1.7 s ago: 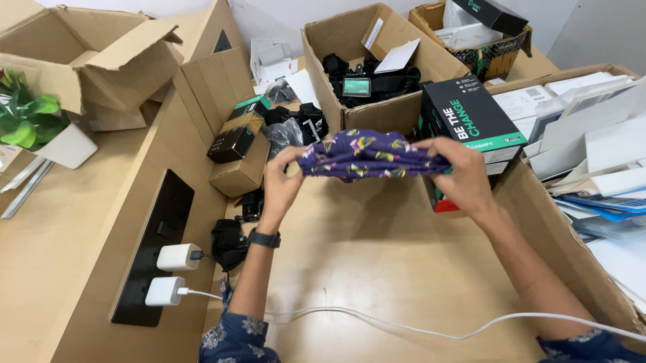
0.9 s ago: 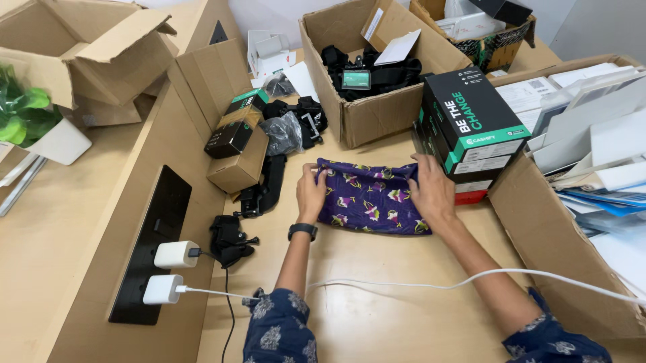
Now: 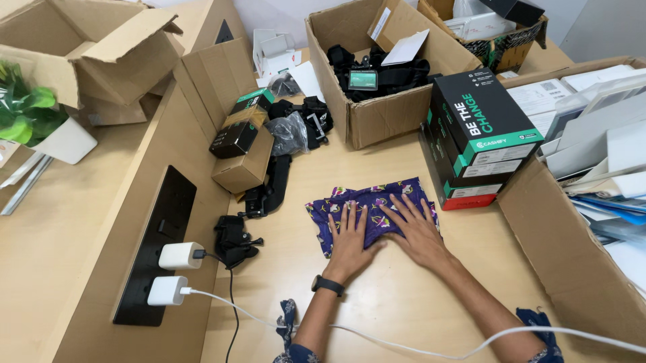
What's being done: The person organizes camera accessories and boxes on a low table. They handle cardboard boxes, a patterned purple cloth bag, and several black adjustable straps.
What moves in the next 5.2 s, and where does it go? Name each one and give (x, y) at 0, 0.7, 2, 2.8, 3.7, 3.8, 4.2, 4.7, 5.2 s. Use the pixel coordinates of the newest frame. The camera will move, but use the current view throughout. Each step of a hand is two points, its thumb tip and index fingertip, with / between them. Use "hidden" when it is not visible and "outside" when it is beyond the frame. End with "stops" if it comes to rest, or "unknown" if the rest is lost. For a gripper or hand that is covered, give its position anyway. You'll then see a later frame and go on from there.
purple floral cloth bag: (371, 214) (366, 214) (392, 204) (378, 198) (394, 191) (391, 191) (337, 218) (372, 175) (343, 229)
taped black and green Cashify box: (242, 124) (242, 124) (278, 146) (380, 212) (365, 207) (360, 205) (368, 201) (352, 208) (373, 200)
left hand: (384, 247)/(363, 206) (412, 232)/(372, 197) (277, 183)/(278, 152) (368, 243)/(338, 217) (349, 242)/(324, 214) (346, 239)/(316, 210) (332, 229)/(335, 220) (344, 232)/(334, 224) (366, 258)/(355, 241)
right hand: (383, 236)/(382, 204) (410, 213)/(381, 209) (383, 208)/(386, 189) (372, 205)/(374, 188) (391, 189)/(395, 176) (389, 191)/(393, 176) (334, 233)/(331, 209) (361, 178)/(360, 160) (341, 254)/(327, 243)

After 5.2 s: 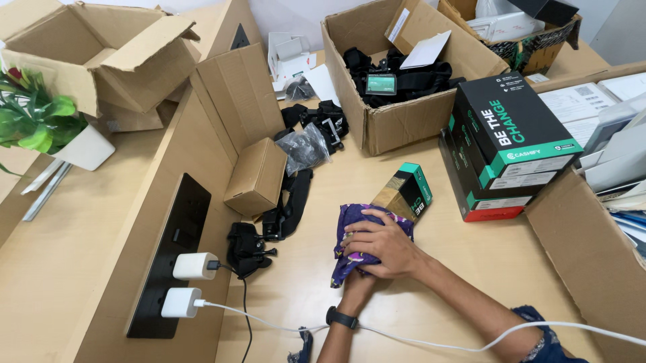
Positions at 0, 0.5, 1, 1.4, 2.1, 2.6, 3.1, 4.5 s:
purple floral cloth bag: (363, 238) (410, 182) (419, 209) (420, 255) (381, 246) (412, 270) (470, 195) (426, 296)
taped black and green Cashify box: (394, 207) (387, 218) (375, 223) (362, 244) (392, 233) (367, 236) (390, 232) (400, 246)
left hand: (384, 266)/(373, 248) (385, 254)/(364, 238) (351, 242)/(335, 232) (337, 243)/(321, 234) (385, 246)/(375, 227) (366, 261)/(369, 236) (395, 253)/(385, 226) (421, 264)/(366, 212)
right hand: (361, 265)/(346, 253) (406, 164)/(407, 160) (431, 188)/(427, 194) (419, 226)/(417, 238) (353, 256)/(357, 228) (388, 243)/(391, 237) (482, 182)/(467, 184) (405, 212)/(387, 205)

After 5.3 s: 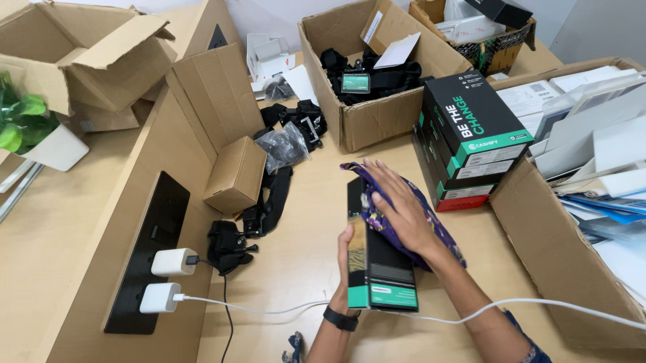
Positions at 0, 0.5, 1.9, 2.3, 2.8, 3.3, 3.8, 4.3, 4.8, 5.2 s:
purple floral cloth bag: (404, 212) (402, 213) (445, 259) (430, 249) (429, 243) (449, 278) (376, 200) (366, 189) (354, 215) (374, 195)
taped black and green Cashify box: (378, 252) (390, 258) (488, 100) (475, 101) stops
small brown cardboard box with white label: (235, 175) (235, 175) (235, 175) (235, 175) (231, 180) (329, 174) (348, 222) stops
left hand: (349, 226)/(376, 219) (365, 224)/(391, 219) (512, 81)/(434, 58) (402, 81)/(364, 82) (243, 195)/(226, 165) (334, 201)/(300, 169) (364, 242)/(321, 209) (367, 250)/(335, 233) (375, 257)/(347, 232) (370, 253)/(328, 225)
right hand: (371, 197)/(363, 165) (386, 210)/(369, 186) (405, 238)/(413, 214) (401, 244)/(400, 220) (404, 234)/(411, 207) (418, 264)/(422, 246) (373, 181)/(381, 173) (334, 195)/(341, 180) (333, 241)/(331, 216) (352, 172)/(359, 169)

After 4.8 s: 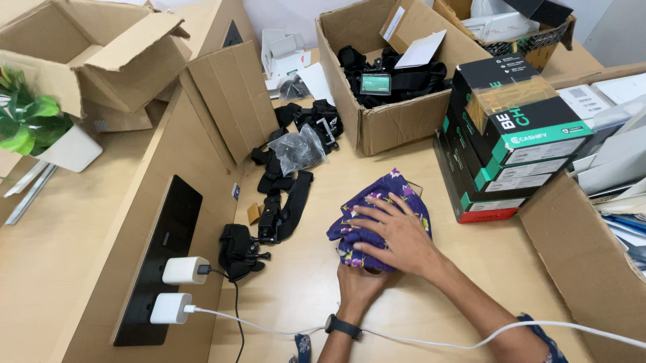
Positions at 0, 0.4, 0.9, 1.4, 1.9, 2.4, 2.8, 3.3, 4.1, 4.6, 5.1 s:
purple floral cloth bag: (378, 222) (398, 201) (417, 200) (417, 209) (398, 202) (347, 226) (362, 205) (398, 160) (417, 211) (381, 240) (366, 187)
small brown cardboard box with white label: (376, 232) (377, 230) (402, 225) (388, 225) (374, 225) (391, 208) (374, 219) (381, 214) (377, 217) (370, 229) (388, 239)
left hand: (398, 266)/(369, 238) (393, 262)/(350, 230) (409, 243)/(377, 189) (394, 236)/(362, 211) (385, 250)/(349, 220) (389, 251)/(375, 221) (395, 239)/(358, 214) (394, 242)/(358, 221) (391, 235)/(352, 219) (351, 226)/(347, 212) (354, 216)/(347, 203)
right hand: (356, 248)/(354, 221) (376, 176)/(383, 172) (428, 176)/(421, 183) (415, 220)/(425, 195) (398, 219)/(401, 197) (364, 237)/(347, 211) (374, 198)/(362, 178) (414, 169)/(407, 164) (425, 220)/(428, 207) (373, 269)/(369, 222) (367, 192)/(367, 169)

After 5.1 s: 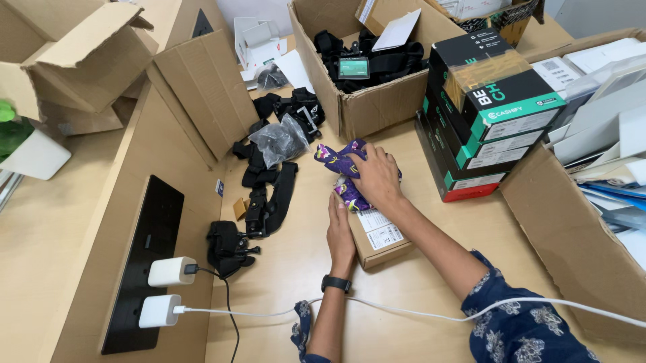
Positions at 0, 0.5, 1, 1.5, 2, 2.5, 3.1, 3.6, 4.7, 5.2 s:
purple floral cloth bag: (350, 173) (368, 212) (378, 172) (415, 197) (406, 207) (395, 189) (387, 198) (401, 187) (384, 203) (398, 214)
small brown cardboard box with white label: (376, 224) (364, 226) (374, 221) (354, 208) (354, 196) (359, 204) (378, 228) (399, 212) (413, 163) (413, 163)
left hand: (340, 203)/(332, 191) (342, 209)/(335, 196) (341, 205)/(331, 195) (321, 217)/(333, 206) (372, 221)/(313, 205) (377, 230)/(344, 203) (391, 249)/(394, 231) (374, 219)/(363, 182) (399, 213)/(392, 200) (390, 209)/(403, 203)
right hand: (352, 178)/(350, 154) (375, 232)/(363, 199) (381, 174)/(377, 171) (421, 209)/(405, 203) (400, 219)/(398, 205) (401, 226)/(402, 190) (412, 213)/(391, 190) (418, 218)/(411, 189) (397, 218)/(397, 199) (412, 224)/(408, 202)

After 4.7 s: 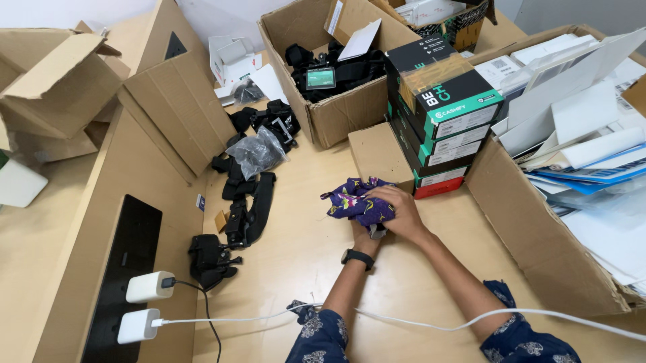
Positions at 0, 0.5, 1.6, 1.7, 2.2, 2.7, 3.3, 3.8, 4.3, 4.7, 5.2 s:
purple floral cloth bag: (360, 203) (374, 212) (347, 233) (347, 235) (356, 248) (340, 215) (329, 233) (319, 185) (319, 171) (316, 171) (316, 178)
left hand: (377, 211)/(371, 199) (365, 207)/(377, 201) (292, 221)/(301, 213) (288, 221)/(299, 215) (339, 235)/(328, 227) (334, 233)/(335, 220) (329, 228)/(326, 222) (276, 148)/(263, 139) (284, 151)/(275, 145) (274, 157)/(261, 149) (297, 142)/(280, 127)
right hand: (369, 215)/(368, 197) (388, 220)/(382, 200) (349, 258)/(348, 199) (356, 237)/(358, 196) (361, 235)/(362, 219) (344, 194)/(346, 174) (327, 245)/(305, 206) (330, 189)/(324, 171) (327, 174)/(324, 158) (326, 174)/(323, 159) (328, 179)/(326, 163)

